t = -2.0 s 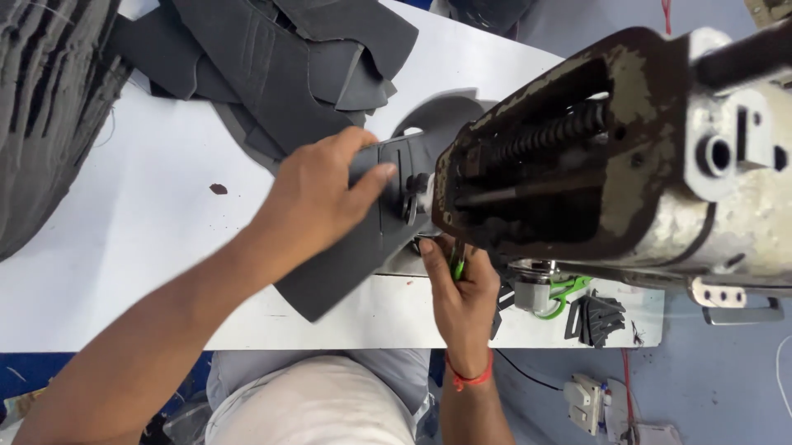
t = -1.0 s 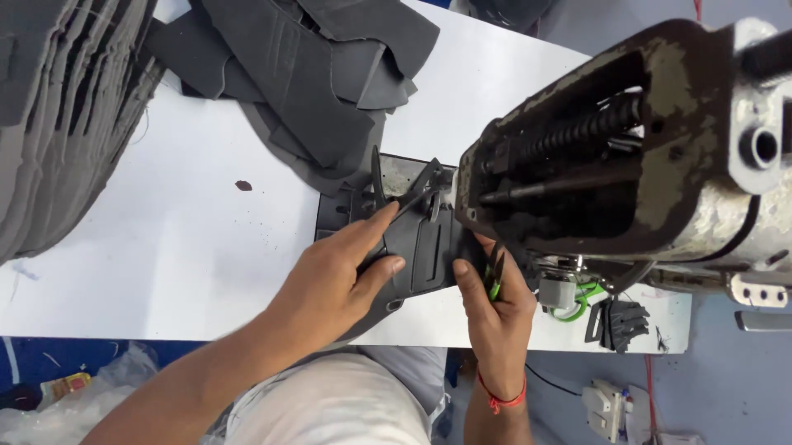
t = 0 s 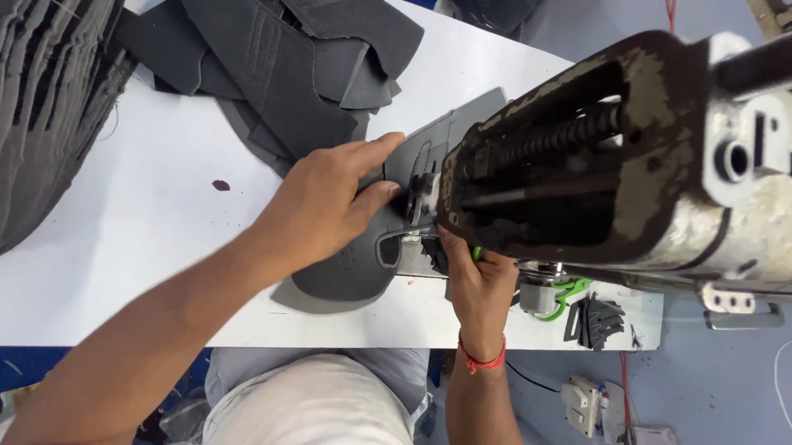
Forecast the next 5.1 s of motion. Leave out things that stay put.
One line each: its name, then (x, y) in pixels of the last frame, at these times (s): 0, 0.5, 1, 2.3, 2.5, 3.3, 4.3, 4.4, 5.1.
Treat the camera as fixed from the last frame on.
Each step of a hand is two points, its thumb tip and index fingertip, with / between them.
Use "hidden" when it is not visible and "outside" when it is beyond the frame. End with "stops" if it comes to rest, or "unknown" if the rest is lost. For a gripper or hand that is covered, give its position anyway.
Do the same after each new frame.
green thread snips: (478, 253) (475, 275) (473, 296) (445, 274) (449, 264) (456, 316) hidden hidden hidden
dark grey shoe upper: (390, 210) (363, 193) (408, 213) (397, 201) (398, 193) (429, 135) (374, 158) stops
left hand: (395, 188)/(398, 131) (425, 164)/(466, 151) (396, 249)/(392, 219) (385, 216)/(392, 154) (386, 199)/(393, 136) (397, 160)/(395, 102) (48, 173)/outside (137, 209)/(103, 167) (407, 309)/(406, 311)
right hand: (452, 230)/(447, 225) (503, 234)/(514, 212) (442, 286)/(470, 241) (411, 265)/(437, 224) (417, 251)/(424, 253) (438, 307)/(444, 295) (417, 179)/(413, 169) (418, 183)/(413, 173) (408, 343)/(415, 337)

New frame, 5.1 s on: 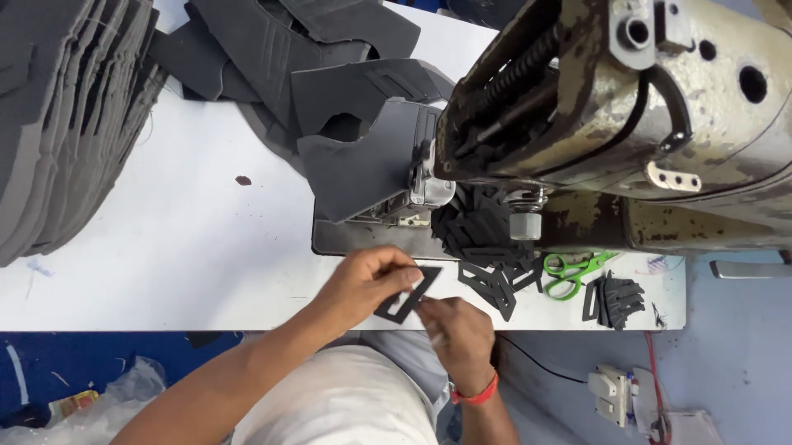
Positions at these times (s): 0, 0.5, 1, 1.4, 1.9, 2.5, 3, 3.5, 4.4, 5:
green thread snips: hidden (470, 305) (470, 311) (516, 301) (505, 319) (492, 342) (461, 336) (483, 328) (457, 332) (454, 330)
dark grey shoe upper: (25, 99) (25, 99) outside outside outside (401, 342) (401, 326) (408, 319) (403, 323) (404, 316)
small black slotted overlay: (408, 294) (436, 294) (433, 286) (480, 270) (457, 284) (429, 303) (408, 303) (409, 297) (404, 304) (406, 303)
left hand: (417, 275)/(416, 280) (207, 172)/(201, 166) outside outside (411, 425)/(402, 379) (402, 293)/(398, 279) (411, 301)/(403, 283) (408, 290)/(403, 282) (405, 301)/(394, 270) (407, 295)/(391, 274)
right hand: (419, 309)/(425, 301) (441, 297)/(442, 297) (435, 307)/(439, 286) (475, 294)/(481, 277) (619, 352)/(639, 342) (452, 331)/(460, 311) (423, 330)/(433, 309) (456, 318)/(454, 294) (423, 330)/(422, 307) (421, 326)/(420, 299)

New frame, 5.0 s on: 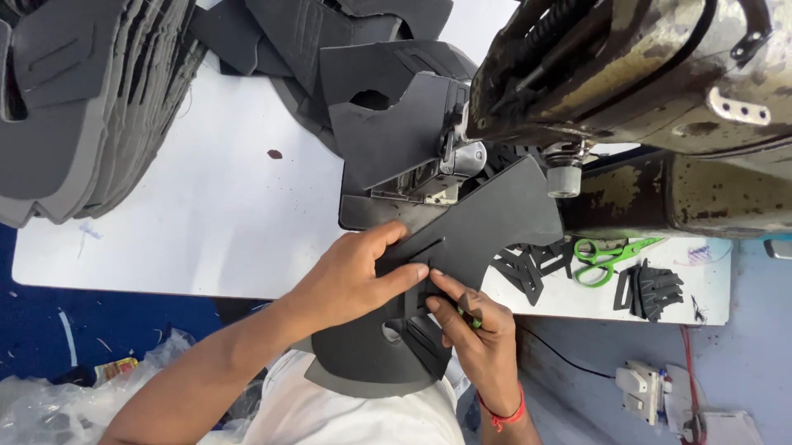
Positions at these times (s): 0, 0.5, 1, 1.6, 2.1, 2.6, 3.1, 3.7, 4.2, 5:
green thread snips: (470, 311) (467, 278) (466, 257) (470, 219) (469, 210) (471, 192) (515, 346) (413, 295) (408, 287) (329, 202)
dark grey shoe upper: (394, 111) (394, 111) (394, 111) (394, 111) (394, 111) (394, 111) (394, 111) (394, 111) (316, 118) (234, 27)
dark grey shoe upper: (418, 290) (409, 267) (397, 248) (399, 225) (397, 208) (397, 170) (414, 152) (414, 142) (414, 142) (420, 175)
small black slotted overlay: (421, 279) (419, 246) (413, 223) (421, 183) (417, 164) (425, 140) (401, 130) (402, 126) (402, 126) (398, 163)
left hand: (421, 271)/(406, 251) (424, 213)/(415, 213) (424, 182)/(408, 187) (426, 173)/(411, 128) (428, 173)/(408, 114) (417, 146)/(425, 89) (410, 150)/(396, 108) (328, 12)/(324, 14) (349, 73)/(355, 70) (286, 128)/(305, 95)
right hand: (437, 306)/(436, 279) (427, 275)/(433, 243) (425, 250)/(432, 224) (430, 212)/(431, 204) (431, 201)/(450, 199) (442, 170)/(446, 171) (474, 323)/(481, 318) (385, 295)/(386, 290) (394, 284)/(385, 285) (335, 168)/(318, 193)

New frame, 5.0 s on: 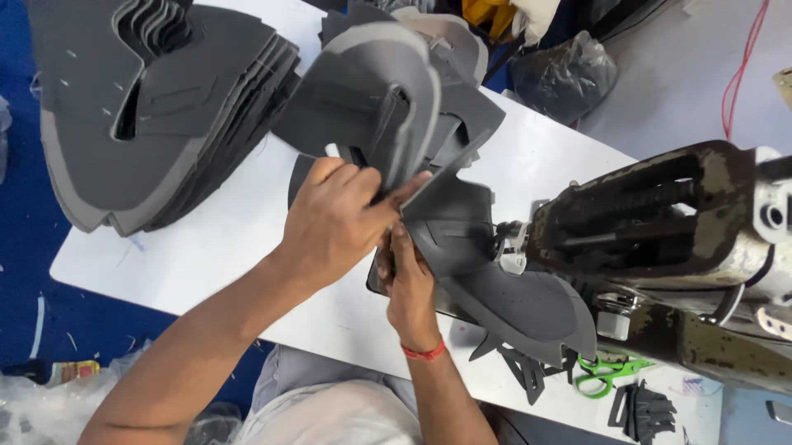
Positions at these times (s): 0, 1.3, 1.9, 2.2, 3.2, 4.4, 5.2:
green thread snips: (389, 257) (529, 313) (526, 292) (554, 313) (527, 312) hidden (521, 328)
dark grey shoe upper: (371, 111) (419, 116) stops
dark grey shoe upper: (476, 253) (461, 272) (468, 235) (479, 224) (457, 269) (449, 223) (479, 250)
small black slotted overlay: (460, 240) (472, 264) (481, 223) (483, 223) (487, 270) hidden (482, 194)
left hand: (389, 200)/(414, 179) (488, 282)/(475, 228) (491, 251)/(484, 190) (471, 222)/(444, 232) (466, 269)/(468, 229) (507, 208)/(539, 188) (484, 254)/(482, 249)
right hand: (403, 230)/(380, 246) (509, 300)/(527, 275) (507, 268)/(506, 283) (534, 287)/(537, 293) (500, 298)/(523, 271) (567, 285)/(579, 270) (494, 319)/(509, 288)

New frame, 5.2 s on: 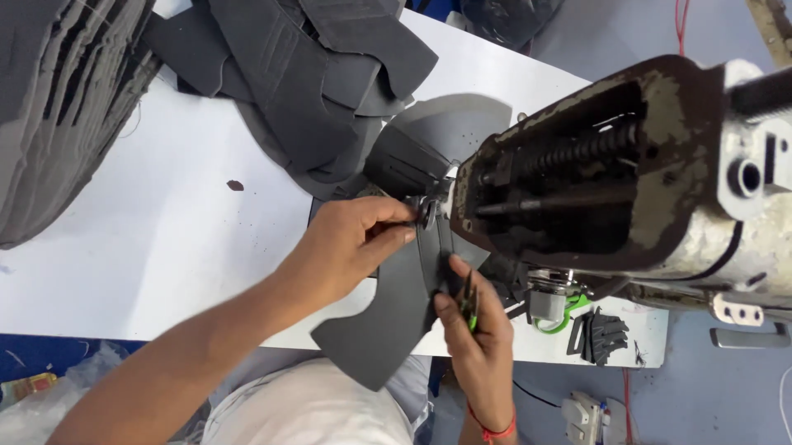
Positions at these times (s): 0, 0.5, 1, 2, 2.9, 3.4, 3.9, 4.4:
green thread snips: (469, 304) (458, 305) (474, 283) (405, 370) (500, 341) (557, 324) (540, 358) (522, 394)
dark grey shoe upper: (415, 222) (409, 225) (405, 218) (445, 155) (444, 167) stops
dark grey shoe upper: (17, 99) hidden hidden hidden outside outside outside (442, 389)
small black slotted overlay: (406, 158) (423, 156) (429, 147) hidden hidden hidden hidden hidden
small black slotted overlay: hidden hidden hidden hidden hidden (531, 299) (651, 374) (505, 336)
left hand: (411, 235)/(411, 226) (407, 246)/(398, 189) (395, 251)/(412, 183) (417, 183)/(430, 123) outside outside outside/(344, 392) (430, 355)/(449, 297)
right hand: (439, 298)/(454, 261) (424, 300)/(445, 260) (445, 278)/(463, 243) (398, 354)/(389, 339) (583, 245)/(585, 236) (521, 305)/(522, 299) (593, 358)/(592, 363) (494, 375)/(506, 359)

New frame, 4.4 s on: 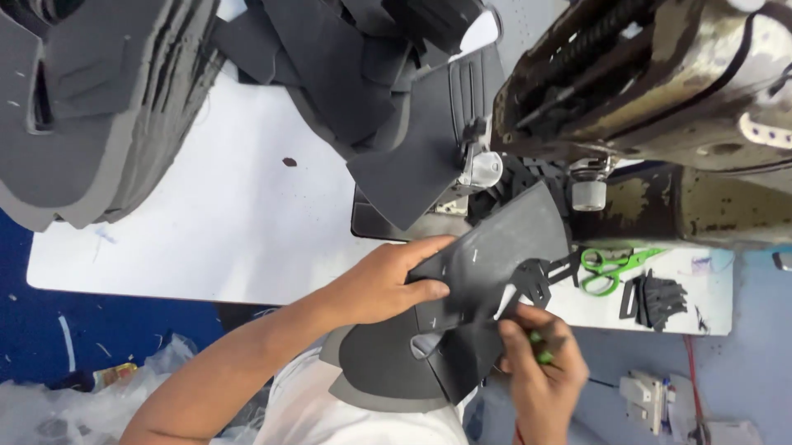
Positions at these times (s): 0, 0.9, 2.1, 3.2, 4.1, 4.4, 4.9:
green thread snips: (540, 345) (556, 333) (496, 329) (482, 260) (489, 234) (489, 224) (492, 201)
dark grey shoe upper: (452, 309) (452, 307) (454, 303) (418, 232) (416, 216) (422, 202) (417, 168)
small black slotted overlay: (520, 290) (454, 289) (454, 290) (428, 220) (433, 184) (438, 170) (441, 143)
left hand: (443, 293)/(460, 242) (455, 289)/(458, 268) (461, 273)/(447, 245) (445, 186)/(429, 186) (452, 189)/(431, 130) (456, 179)/(441, 123) (440, 154)/(446, 102)
right hand: (511, 328)/(522, 313) (533, 310)/(524, 300) (458, 319)/(464, 290) (439, 247)/(450, 218) (449, 220)/(474, 196) (454, 208)/(479, 184) (461, 175)/(471, 174)

